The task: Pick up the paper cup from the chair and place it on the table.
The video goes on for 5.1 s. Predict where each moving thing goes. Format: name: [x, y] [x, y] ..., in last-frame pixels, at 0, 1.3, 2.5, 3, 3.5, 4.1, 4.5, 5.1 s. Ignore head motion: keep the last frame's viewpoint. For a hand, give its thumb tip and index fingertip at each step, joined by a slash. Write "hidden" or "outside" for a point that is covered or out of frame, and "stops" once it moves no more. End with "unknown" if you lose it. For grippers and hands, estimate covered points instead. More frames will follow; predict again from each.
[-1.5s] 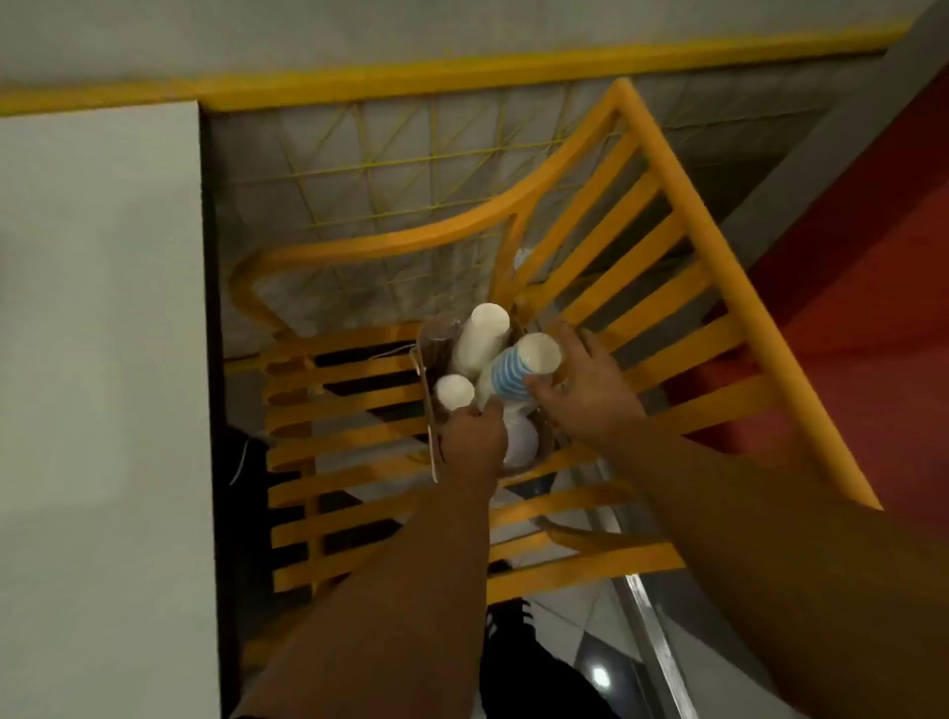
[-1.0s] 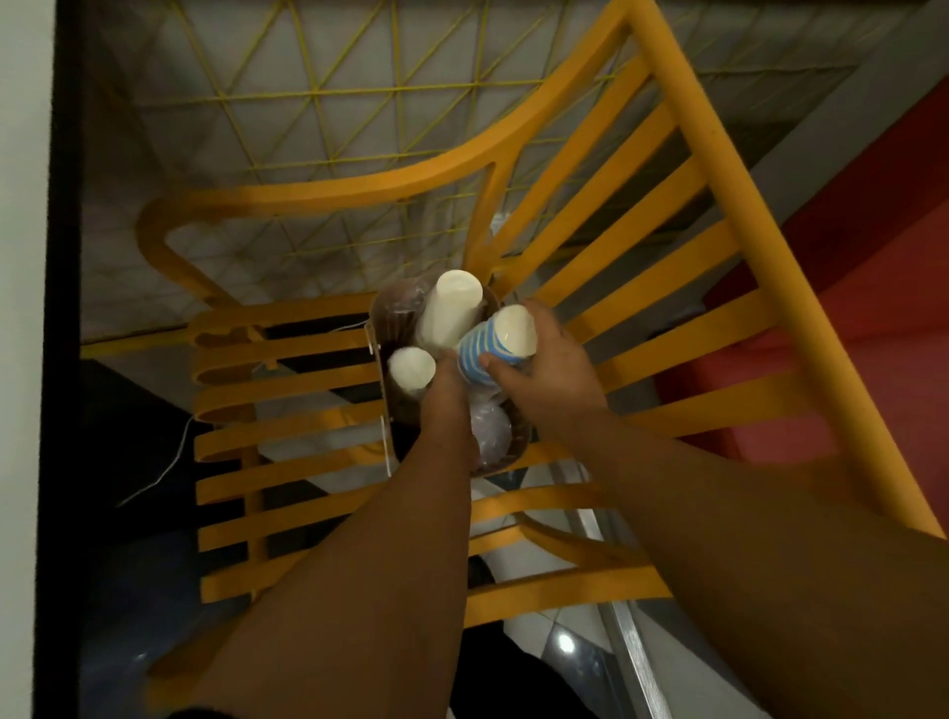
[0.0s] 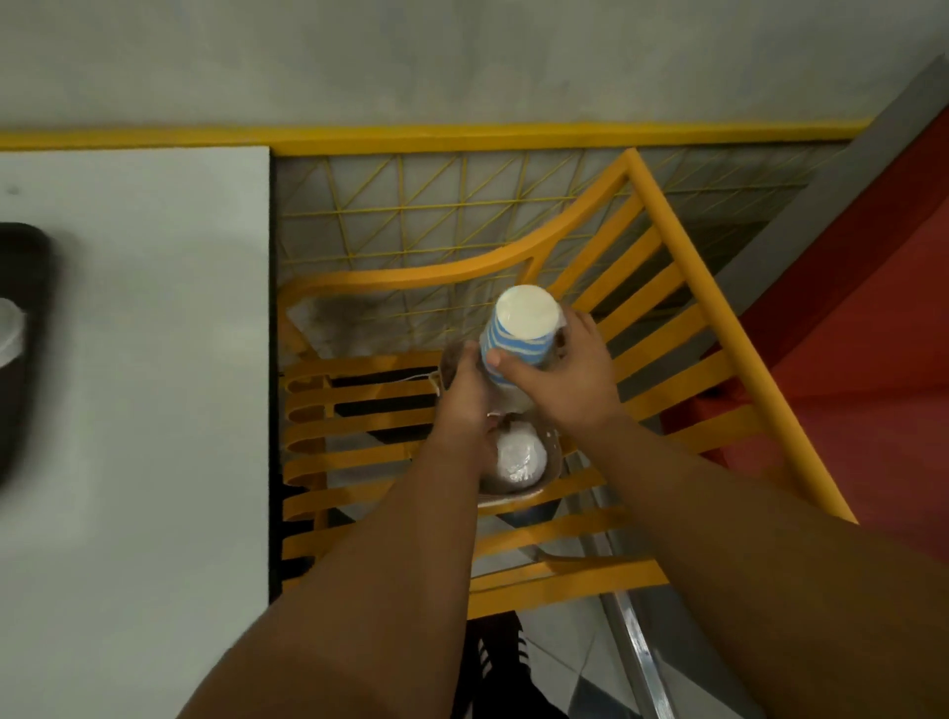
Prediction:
stack of blue-striped paper cups: [517, 344] outside hidden hidden hidden hidden outside outside
plastic bag of translucent lids: [519, 457] [519, 457] [519, 457] [518, 459] [517, 456] [544, 406] [483, 419] outside
left hand: [482, 341]/[514, 365] outside [505, 427]/[501, 436] unknown
right hand: [488, 352]/[528, 305] outside [521, 445]/[520, 420] [532, 443]/[525, 433] [535, 435]/[527, 421] [554, 363]/[562, 362] [514, 332]/[486, 351] outside

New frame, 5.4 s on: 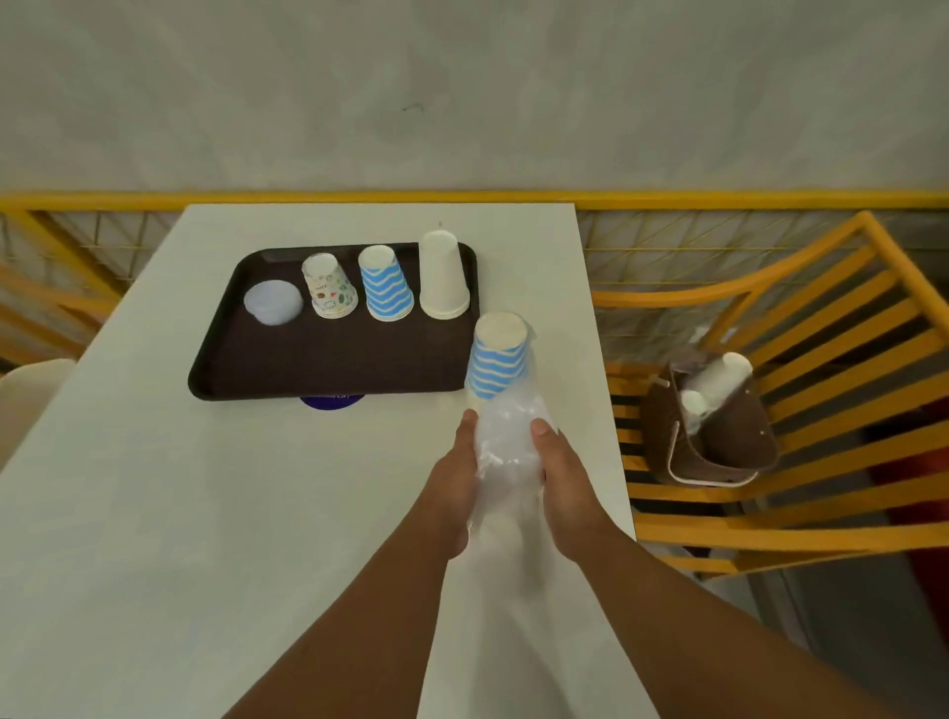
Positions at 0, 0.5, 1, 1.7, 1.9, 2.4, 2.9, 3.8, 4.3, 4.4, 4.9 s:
plastic bag of translucent lids: [509, 446] [505, 448] [521, 425] stops
stack of floral paper cups: [692, 409] [692, 409] [692, 409] [692, 409] [692, 409] [707, 411] [722, 413] [601, 57] [372, 365] [381, 398] [420, 435]
left hand: [479, 411]/[518, 437] [446, 401]/[460, 439] [474, 301]/[460, 342] [774, 342]/[748, 327] [724, 384]/[707, 364] [715, 419]/[702, 409] [740, 422]/[726, 385] [693, 100]/[601, 54] [420, 397]/[377, 360] [432, 433]/[388, 395] [441, 454]/[413, 430]
right hand: [528, 414]/[510, 414] [540, 414]/[521, 401] [592, 368]/[571, 369] [768, 366]/[753, 369] [736, 404]/[732, 407] [688, 412]/[672, 422] [704, 399]/[681, 413] [646, 47]/[554, 94] [393, 373]/[383, 377] [400, 412]/[403, 414] [404, 471]/[437, 468]

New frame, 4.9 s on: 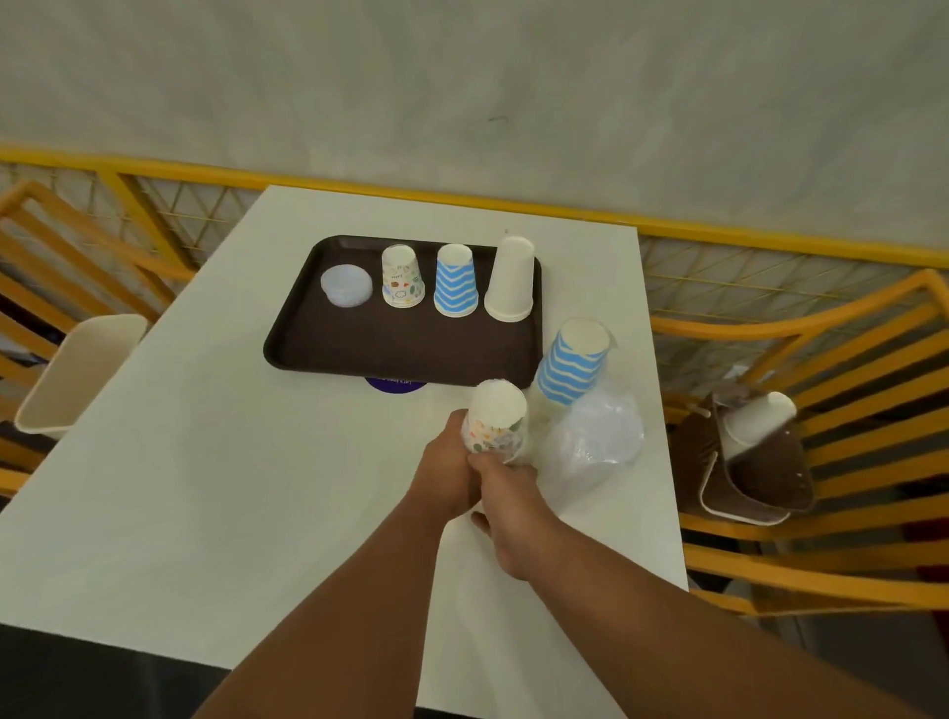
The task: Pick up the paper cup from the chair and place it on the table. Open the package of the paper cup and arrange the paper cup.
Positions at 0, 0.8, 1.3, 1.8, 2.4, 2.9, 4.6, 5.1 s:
stack of white paper cups: [756, 422] [756, 422] [756, 422] [772, 414] [719, 432] [804, 329] [161, 273] [252, 344]
clear plastic cup sleeve: [750, 424] [750, 424] hidden hidden [738, 422] [837, 323] [222, 309] [301, 397]
left hand: [510, 447]/[480, 421] [488, 326]/[500, 309] [908, 298]/[915, 289] [809, 394]/[798, 383] [770, 400]/[758, 378] [932, 290]/[869, 257] [196, 289]/[258, 283] [317, 452]/[280, 373]
right hand: [474, 457]/[499, 461] [527, 339]/[512, 357] [854, 369]/[846, 383] [793, 433]/[765, 440] [736, 426]/[716, 429] [856, 337]/[815, 342] [254, 391]/[254, 413] unknown

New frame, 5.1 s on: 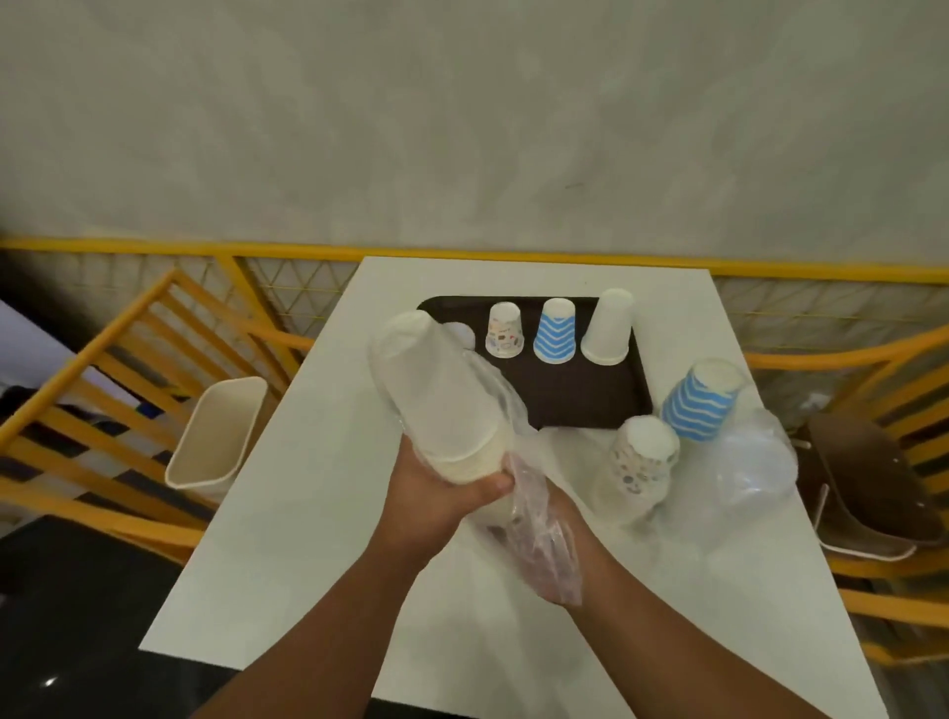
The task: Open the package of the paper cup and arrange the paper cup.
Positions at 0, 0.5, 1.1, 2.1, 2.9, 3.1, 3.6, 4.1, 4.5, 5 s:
stack of white paper cups: [442, 400] [475, 477] [471, 459] [465, 476] stops
clear plastic cup sleeve: [477, 445] [485, 506] [469, 482] [461, 421] [461, 343] [467, 296] [474, 231] [506, 219] [584, 202] [668, 232]
left hand: [509, 493]/[462, 424] [506, 527]/[468, 453] [473, 484]/[449, 428] [475, 436]/[459, 392] [477, 218]/[443, 219] [473, 140]/[422, 148] outside/[427, 64] outside/[317, 3] [548, 195]/[502, 194] [676, 218]/[630, 239]

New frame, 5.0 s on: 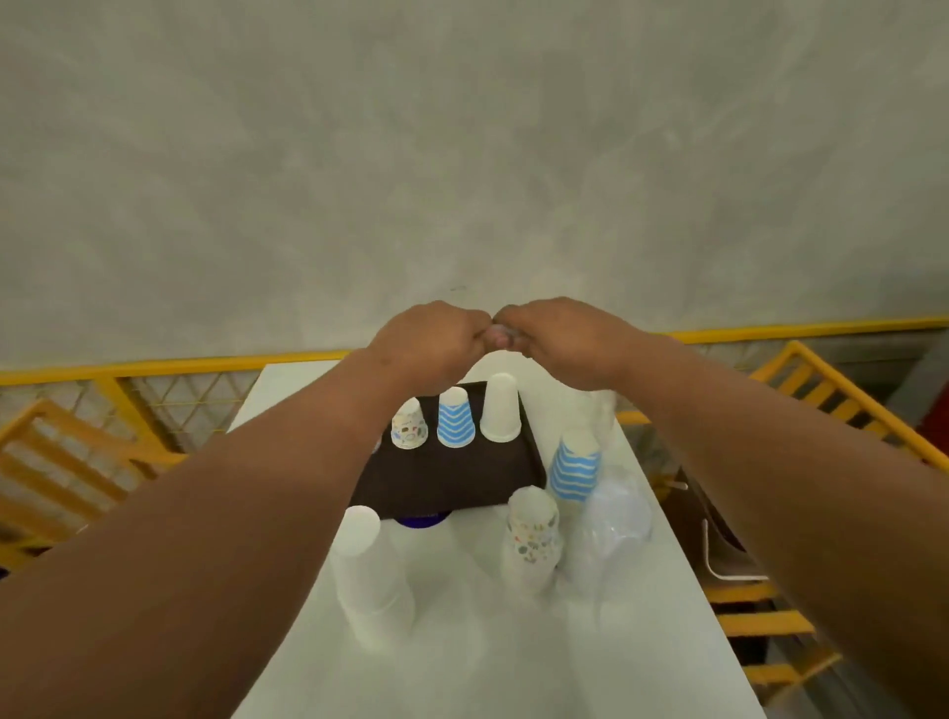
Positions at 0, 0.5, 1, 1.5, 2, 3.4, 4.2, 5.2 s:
stack of white paper cups: [372, 580] [372, 580] [372, 580] [372, 580] [372, 580] [381, 568] [395, 432] [587, 362]
clear plastic cup sleeve: [504, 340] [539, 370] [547, 470] [547, 495] [546, 490] hidden [559, 465] [559, 465]
white paper cup: hidden hidden hidden hidden hidden hidden [378, 374] [519, 262]
left hand: [505, 330]/[478, 347] [520, 373]/[526, 370] [521, 486]/[530, 480] [532, 520]/[534, 510] [523, 510]/[526, 497] [393, 568]/[377, 496] [399, 380]/[387, 333] [512, 261]/[483, 245]
right hand: [508, 338]/[505, 336] [544, 355]/[539, 368] [560, 461]/[556, 466] [558, 489]/[554, 491] [543, 461]/[547, 459] [370, 632]/[394, 561] [360, 455]/[406, 424] [576, 369]/[592, 345]

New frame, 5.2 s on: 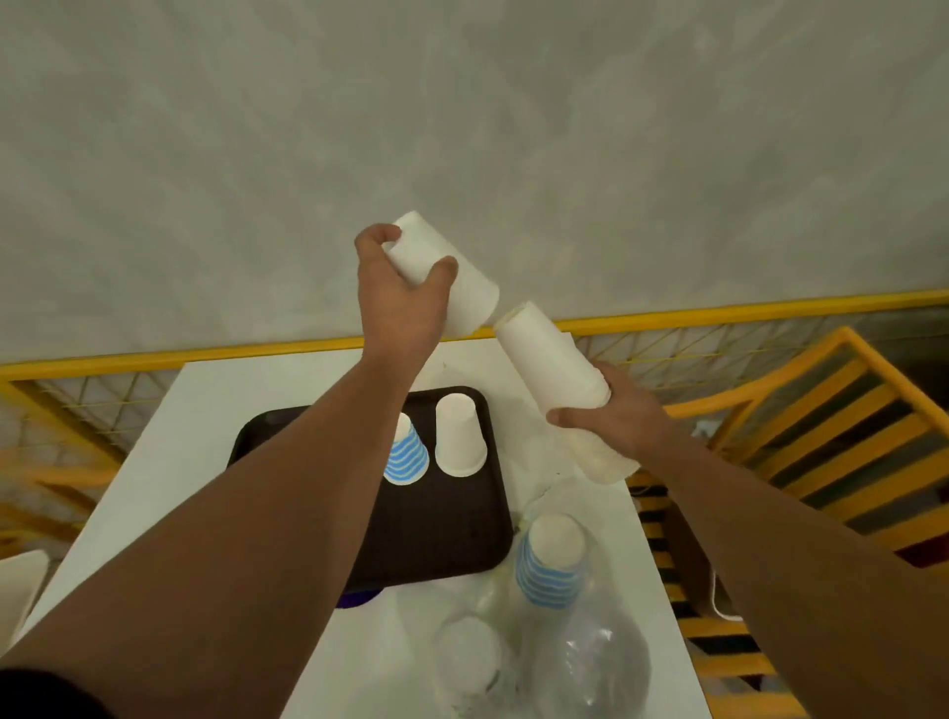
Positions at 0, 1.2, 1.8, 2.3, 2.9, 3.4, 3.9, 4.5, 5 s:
stack of white paper cups: [566, 393] [514, 405] [539, 409] [539, 400] [512, 402] [540, 395] [538, 395] [519, 400] [540, 405]
white paper cup: [443, 273] [459, 437] [459, 437] hidden hidden hidden hidden hidden hidden
white paper cup: hidden [481, 350] [450, 362] [457, 417] [457, 417] [457, 417] hidden hidden hidden
white paper cup: hidden hidden hidden hidden [473, 336] [437, 332] [453, 408] stops
white paper cup: hidden hidden hidden hidden hidden hidden hidden [490, 343] [448, 349]
left hand: [446, 259]/[399, 235] [496, 335]/[471, 315] [473, 368]/[446, 341] [468, 369]/[456, 357] [517, 346]/[476, 339] [471, 358]/[421, 326] [475, 390]/[427, 352] [516, 340]/[477, 333] [474, 363]/[427, 321]
right hand: [547, 412]/[574, 368] [496, 423]/[514, 384] [521, 425]/[551, 393] [525, 411]/[537, 398] [486, 405]/[510, 375] [519, 413]/[543, 395] [517, 410]/[534, 391] [495, 410]/[517, 378] [521, 422]/[548, 394]

